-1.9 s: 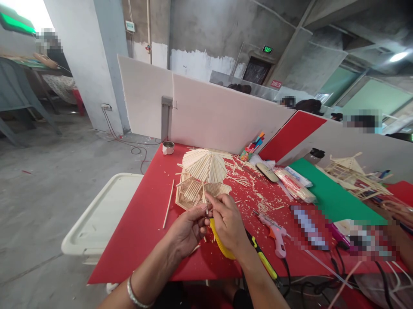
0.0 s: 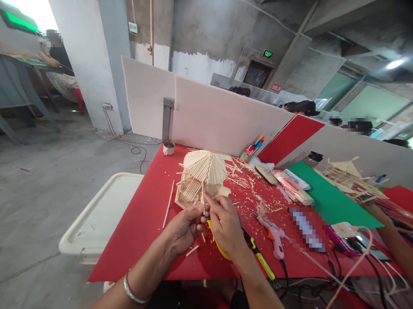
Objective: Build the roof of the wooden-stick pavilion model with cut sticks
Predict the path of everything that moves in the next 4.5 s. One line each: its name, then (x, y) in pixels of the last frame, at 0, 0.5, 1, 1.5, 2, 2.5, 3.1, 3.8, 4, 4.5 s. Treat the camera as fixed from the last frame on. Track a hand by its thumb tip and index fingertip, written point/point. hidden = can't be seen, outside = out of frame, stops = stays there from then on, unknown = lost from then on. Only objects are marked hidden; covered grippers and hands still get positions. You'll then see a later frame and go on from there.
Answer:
short wooden stick: (204, 200) (205, 202) (213, 215) (208, 218) (207, 212) (233, 198) hidden hidden hidden hidden
left hand: (203, 208)/(207, 207) (205, 208)/(207, 208) (216, 219)/(214, 220) (208, 210)/(202, 208) (209, 210)/(206, 215) (230, 219)/(225, 219) (226, 217)/(221, 221) (213, 221)/(214, 221) (203, 214)/(207, 214) (203, 211)/(203, 217)
right hand: (213, 208)/(203, 192) (212, 208)/(205, 199) (219, 211)/(213, 212) (213, 224)/(206, 227) (211, 219)/(205, 223) (238, 204)/(237, 210) (240, 178)/(243, 177) (234, 214)/(228, 202) (216, 218)/(207, 204) (209, 210)/(201, 192)

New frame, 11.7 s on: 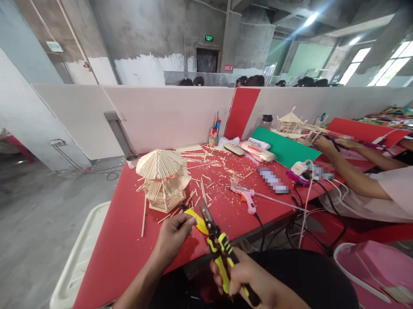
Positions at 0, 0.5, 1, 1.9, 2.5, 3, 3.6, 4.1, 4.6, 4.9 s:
yellow and black cutting pliers: (219, 245) (224, 235) (239, 226) (196, 248) stops
long wooden stick: (193, 218) (186, 215) (184, 217) (168, 222) (169, 221) (169, 221) (170, 221) (174, 221) stops
left hand: (198, 218)/(195, 232) (190, 215)/(191, 217) (187, 216)/(187, 216) (166, 207)/(167, 207) (166, 208)/(168, 208) (167, 207)/(169, 206) (167, 207)/(169, 207) (169, 207)/(168, 209) stops
right hand: (234, 287)/(212, 254) (237, 253)/(213, 251) (241, 249)/(233, 234) (180, 201)/(167, 190) (176, 197)/(163, 185) (175, 197)/(163, 186) (176, 198)/(162, 186) (177, 198)/(165, 189) stops

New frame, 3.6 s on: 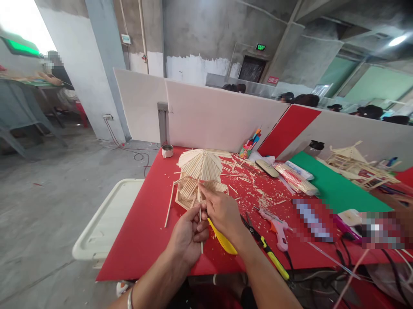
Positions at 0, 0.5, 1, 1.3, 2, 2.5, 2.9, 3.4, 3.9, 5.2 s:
long wooden stick: (201, 221) (204, 222) (205, 223) (205, 223) (206, 223) (206, 223) (206, 224) (203, 222) (210, 221) (209, 225)
left hand: (200, 206)/(205, 207) (202, 206)/(204, 209) (203, 208)/(204, 210) (203, 207)/(202, 210) (203, 207)/(203, 210) (203, 208)/(203, 210) (203, 208)/(203, 211) (202, 205)/(204, 207) (208, 206)/(213, 209) (209, 209)/(212, 211)
right hand: (208, 199)/(198, 182) (210, 200)/(199, 186) (211, 201)/(200, 187) (211, 202)/(199, 186) (212, 202)/(200, 187) (211, 201)/(200, 187) (210, 201)/(200, 187) (215, 206)/(209, 191) (266, 259)/(271, 243) unknown

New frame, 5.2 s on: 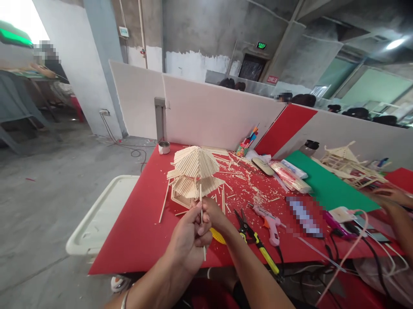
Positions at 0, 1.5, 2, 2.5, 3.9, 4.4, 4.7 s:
long wooden stick: (202, 221) (204, 219) (203, 221) (214, 219) (229, 224) stops
left hand: (202, 205)/(205, 207) (202, 204)/(202, 204) (202, 206)/(202, 205) (218, 216)/(219, 224) (233, 223)/(230, 234) (236, 226)/(224, 241) (236, 226)/(222, 241)

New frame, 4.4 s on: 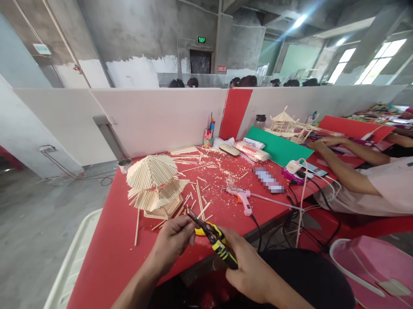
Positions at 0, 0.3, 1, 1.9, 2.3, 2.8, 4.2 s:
yellow and black cutting pliers: hidden hidden (225, 229) (217, 202) (218, 204) (213, 211) (213, 211)
long wooden stick: (194, 225) (194, 226) (201, 191) (154, 230) (157, 228) (161, 224) (165, 229)
left hand: (199, 222)/(192, 241) (198, 222)/(191, 241) (206, 207)/(202, 188) (158, 231)/(159, 234) (159, 222)/(159, 226) (167, 223)/(166, 220) (161, 223)/(164, 229)

